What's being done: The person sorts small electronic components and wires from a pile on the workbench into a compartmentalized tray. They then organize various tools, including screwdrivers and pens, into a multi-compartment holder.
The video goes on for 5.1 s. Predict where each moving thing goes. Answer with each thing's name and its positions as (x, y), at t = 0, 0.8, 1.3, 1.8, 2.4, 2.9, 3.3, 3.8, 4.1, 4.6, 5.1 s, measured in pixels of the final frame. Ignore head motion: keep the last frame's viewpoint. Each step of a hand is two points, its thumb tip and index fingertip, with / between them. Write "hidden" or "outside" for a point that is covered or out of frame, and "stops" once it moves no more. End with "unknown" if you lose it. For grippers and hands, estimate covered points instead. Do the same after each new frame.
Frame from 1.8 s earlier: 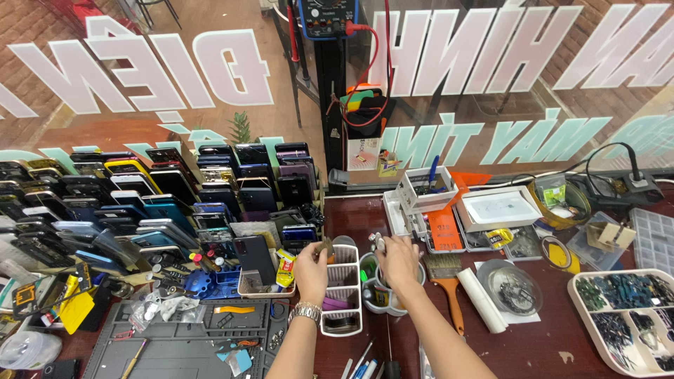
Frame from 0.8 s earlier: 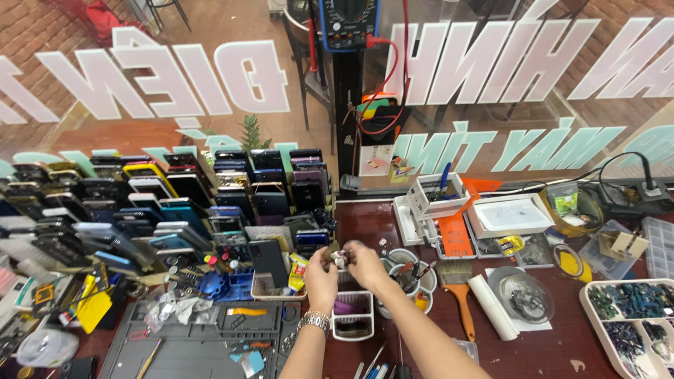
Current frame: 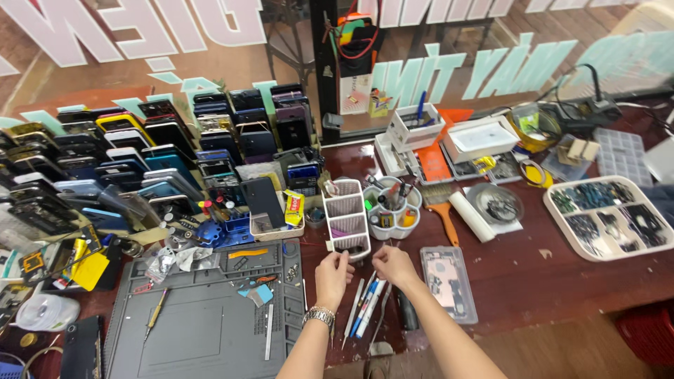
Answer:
white marker with black cap: (372, 305) (377, 286) (374, 213) (379, 201) (391, 194) stops
white marker with blue cap: (368, 299) (372, 287) (384, 203) (409, 184) (400, 198) stops
thin silver stick tool: (370, 283) (370, 283) (370, 283) (370, 283) (370, 283) (370, 283) (370, 283) (373, 269) (383, 264) (387, 258) (410, 209)
left hand: (347, 254)/(349, 263) (374, 304)/(367, 296) (354, 237)/(352, 234) (376, 208)/(371, 200) (386, 195)/(384, 181) (360, 246)/(362, 251) (361, 299)/(356, 294) (367, 287)/(361, 284) (371, 274)/(376, 277) (374, 277)/(374, 273) (393, 232)/(392, 222)
right hand: (375, 261)/(376, 262) (375, 290)/(381, 294) (382, 207)/(386, 203) (412, 176)/(418, 169) (400, 197)/(407, 182) (372, 239)/(373, 243) (378, 292)/(375, 289) (376, 289)/(376, 281) (382, 263)/(377, 261) (386, 253)/(385, 256) (416, 205)/(417, 202)

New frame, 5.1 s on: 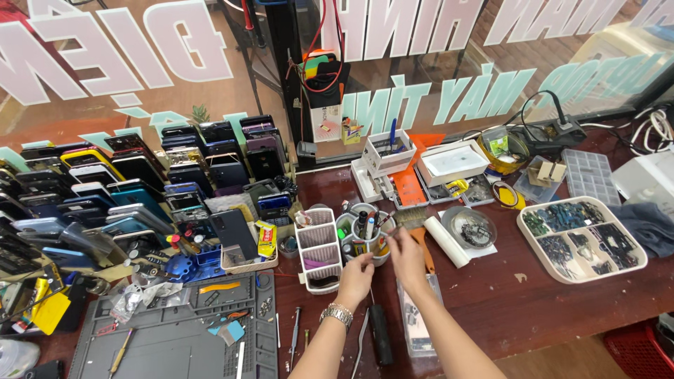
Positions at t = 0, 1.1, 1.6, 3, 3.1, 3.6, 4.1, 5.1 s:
thin silver stick tool: (383, 242) (388, 223) hidden hidden hidden hidden hidden hidden
flat silver metal tool: (329, 348) (329, 348) (329, 348) (329, 348) (334, 335) (335, 326) (331, 304) (311, 230)
curved metal pry tool: (361, 340) (361, 340) (361, 340) (361, 340) (361, 340) (359, 366) (347, 318) (332, 220)
left hand: (371, 264)/(370, 253) (382, 258)/(380, 250) (354, 254)/(356, 251) (332, 325)/(329, 321) (331, 342)/(328, 333) (339, 339)/(338, 332) (341, 301)/(345, 302) (306, 240)/(298, 238)
right hand: (391, 237)/(392, 233) (389, 232)/(389, 225) (392, 209)/(394, 206) (351, 326)/(353, 322) (351, 337)/(354, 334) (360, 348)/(370, 324) (342, 314)/(345, 301) (331, 222)/(330, 217)

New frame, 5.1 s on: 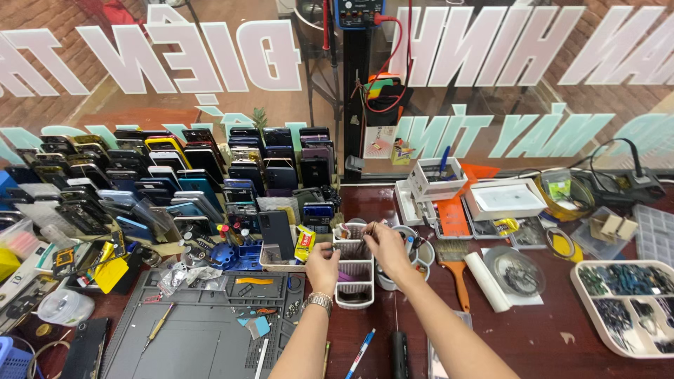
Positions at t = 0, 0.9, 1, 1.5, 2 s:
silver precision screwdriver: (316, 346) (316, 346) (316, 346) (320, 336) (307, 315)
brass precision screwdriver: (324, 369) (324, 369) (324, 369) (327, 369) (322, 316)
left hand: (337, 250)/(330, 247) (329, 268)/(323, 261) (323, 285)/(319, 282) (322, 350)/(313, 340) (311, 326)/(308, 321)
right hand: (365, 237)/(365, 232) (364, 267)/(371, 255) (352, 291)/(356, 287) (328, 357)/(338, 349) (321, 321)/(324, 316)

